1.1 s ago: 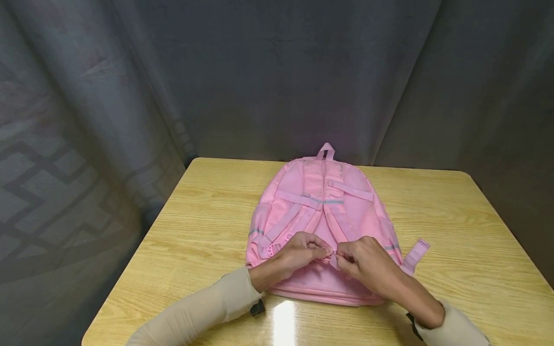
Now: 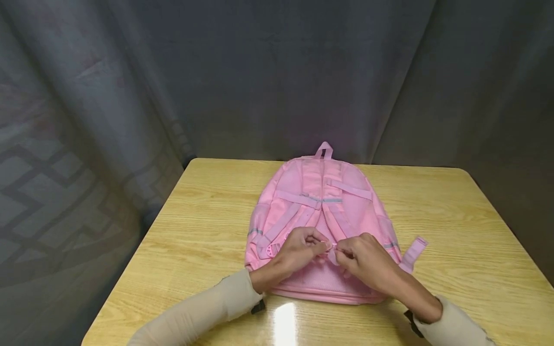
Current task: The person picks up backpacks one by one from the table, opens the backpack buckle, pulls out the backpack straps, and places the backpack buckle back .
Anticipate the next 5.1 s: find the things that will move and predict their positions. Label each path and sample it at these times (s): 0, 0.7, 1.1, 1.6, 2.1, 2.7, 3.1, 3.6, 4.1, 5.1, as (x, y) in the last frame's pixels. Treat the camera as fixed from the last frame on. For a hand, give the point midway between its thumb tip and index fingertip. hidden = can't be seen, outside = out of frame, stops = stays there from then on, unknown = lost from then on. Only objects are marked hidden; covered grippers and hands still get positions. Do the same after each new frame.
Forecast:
right hand: (347, 263) (347, 260) (345, 259) (347, 262) (345, 260) (343, 257) (345, 262) (346, 261) (345, 261) (350, 247)

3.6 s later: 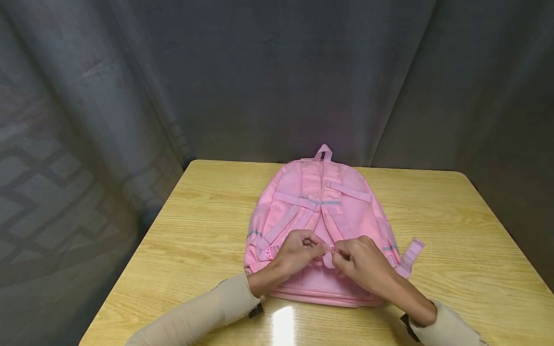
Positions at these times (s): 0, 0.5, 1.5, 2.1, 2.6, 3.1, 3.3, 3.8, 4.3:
small pink plastic slider buckle: (328, 250) (327, 249) (329, 247) (329, 248) (327, 251) (321, 247) (319, 244) (316, 235) (318, 231)
pink backpack webbing strap: (330, 259) (328, 258) (333, 256) (334, 259) (335, 255) (336, 249) (335, 248) (337, 244) (337, 240)
left hand: (330, 251) (330, 250) (329, 248) (330, 251) (328, 251) (321, 245) (319, 242) (315, 233) (320, 229)
right hand: (345, 263) (344, 263) (348, 249) (336, 255) (340, 257) (345, 253) (347, 253) (349, 250) (346, 243)

